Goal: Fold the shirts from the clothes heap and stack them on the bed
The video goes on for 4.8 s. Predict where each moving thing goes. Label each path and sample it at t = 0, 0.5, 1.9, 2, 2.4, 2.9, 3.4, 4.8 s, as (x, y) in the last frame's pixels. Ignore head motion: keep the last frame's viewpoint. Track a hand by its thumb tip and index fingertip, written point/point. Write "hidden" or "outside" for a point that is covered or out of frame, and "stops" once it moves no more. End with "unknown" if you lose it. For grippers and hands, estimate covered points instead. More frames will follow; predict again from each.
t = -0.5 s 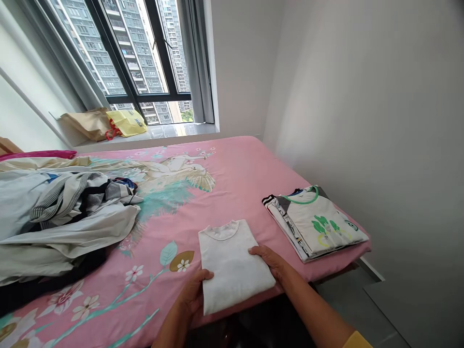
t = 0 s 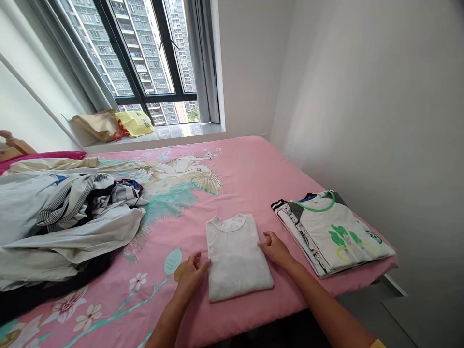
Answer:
small white shirt: (236, 257) (237, 257) outside outside outside outside outside outside
left hand: (209, 258)/(203, 249) (212, 226)/(211, 224) unknown
right hand: (258, 241)/(261, 232) (250, 221)/(249, 217) outside outside outside outside outside outside

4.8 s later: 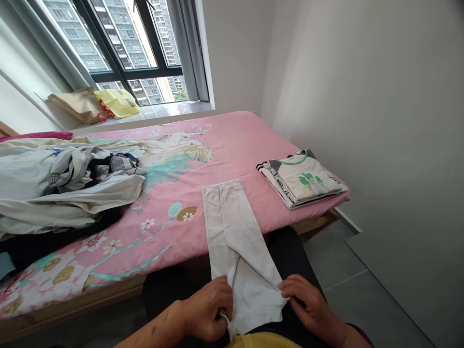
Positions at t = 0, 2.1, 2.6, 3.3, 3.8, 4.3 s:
small white shirt: (238, 256) (226, 205) (225, 202) (225, 205) stops
left hand: (217, 323)/(227, 324) (204, 202)/(202, 209) (211, 216)/(208, 224) (205, 209)/(201, 212) (237, 177)/(240, 172) (233, 169)/(235, 170)
right hand: (293, 297)/(285, 298) (245, 188)/(248, 188) (247, 206)/(250, 210) (245, 193)/(246, 193) (246, 189)/(244, 187) (245, 189)/(243, 186)

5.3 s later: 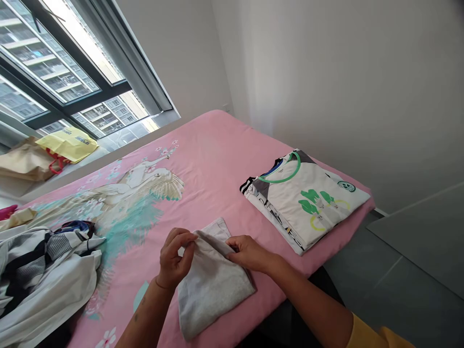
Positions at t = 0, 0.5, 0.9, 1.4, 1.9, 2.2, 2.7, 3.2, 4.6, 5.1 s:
left hand: (192, 243)/(197, 237) (188, 250)/(191, 245) (196, 234)/(200, 232) (196, 230)/(200, 230) (195, 228)/(194, 218) (167, 290)/(168, 281) (167, 328)/(179, 321) (180, 335)/(189, 327) (196, 285)/(193, 262) (184, 267)/(174, 255)
right hand: (229, 257)/(225, 258) (223, 260)/(228, 264) (220, 264)/(217, 271) (219, 249)/(219, 256) (222, 245)/(219, 242) (221, 243)/(222, 243) (217, 246)/(220, 246) (227, 252)/(230, 256) (202, 274)/(199, 253) (216, 244)/(220, 225)

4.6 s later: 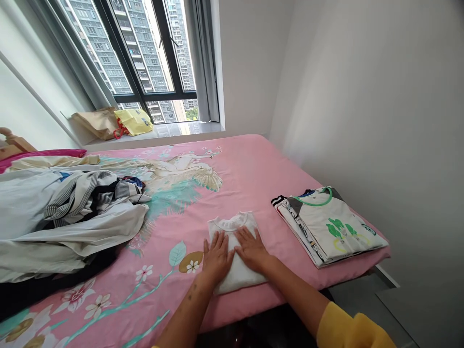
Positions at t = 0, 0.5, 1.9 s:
small white shirt: (236, 253) (236, 253) (263, 257)
left hand: (231, 250)/(229, 235) (222, 235)/(213, 225) (251, 251)/(252, 248)
right hand: (237, 245)/(235, 231) (250, 228)/(254, 217) (286, 240)/(275, 232)

